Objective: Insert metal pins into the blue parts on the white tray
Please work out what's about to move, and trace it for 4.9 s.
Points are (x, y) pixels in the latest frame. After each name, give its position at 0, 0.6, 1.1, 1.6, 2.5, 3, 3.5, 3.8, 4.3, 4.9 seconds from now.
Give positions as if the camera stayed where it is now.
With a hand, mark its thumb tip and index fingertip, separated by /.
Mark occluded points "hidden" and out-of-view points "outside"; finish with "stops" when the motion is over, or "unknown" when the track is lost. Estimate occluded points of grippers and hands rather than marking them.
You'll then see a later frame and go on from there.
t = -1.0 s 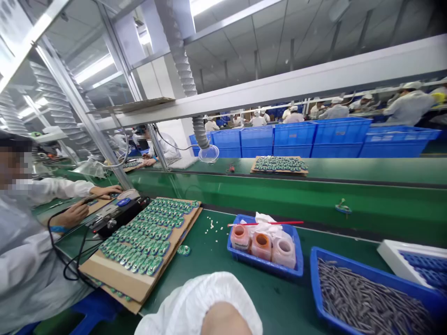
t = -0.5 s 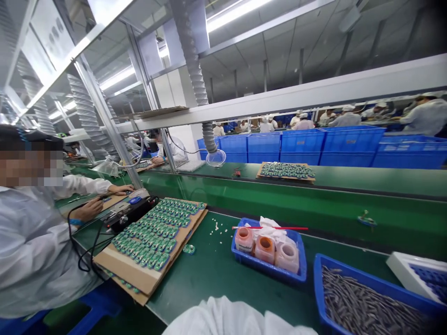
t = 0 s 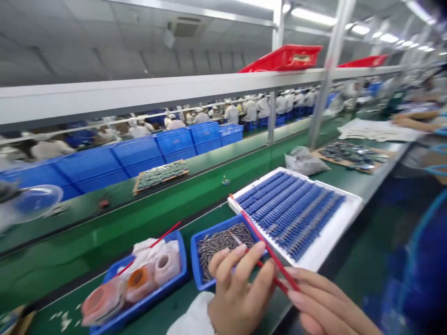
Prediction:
pair of red paintbrushes: (269, 253) (216, 230) (150, 215) (235, 247) (241, 252) (235, 249) (242, 258) stops
small metal pin: hidden hidden hidden hidden (246, 231) (311, 222) (281, 220) (282, 221) (278, 222) (278, 223)
left hand: (273, 267)/(275, 265) (225, 223)/(232, 197) (192, 208)/(197, 198) (219, 236)/(234, 226) (234, 240)/(237, 238) (233, 239)/(236, 235) (235, 245)/(242, 239) stops

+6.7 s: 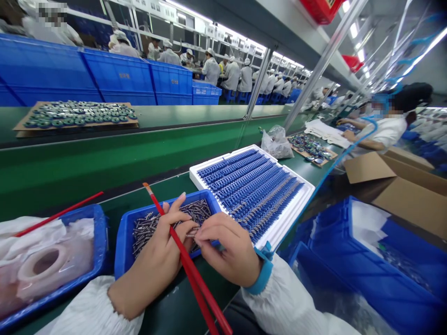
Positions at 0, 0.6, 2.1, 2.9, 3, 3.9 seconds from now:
pair of red paintbrushes: (187, 261) (187, 251) (192, 251) stops
small metal pin: (191, 234) (247, 200) (244, 201) (251, 195) (249, 197) (246, 199)
right hand: (201, 235)/(198, 244) (253, 201)/(249, 202) (246, 201)/(246, 196) (258, 196)/(254, 197) (254, 199)/(252, 199) (253, 196)/(253, 197)

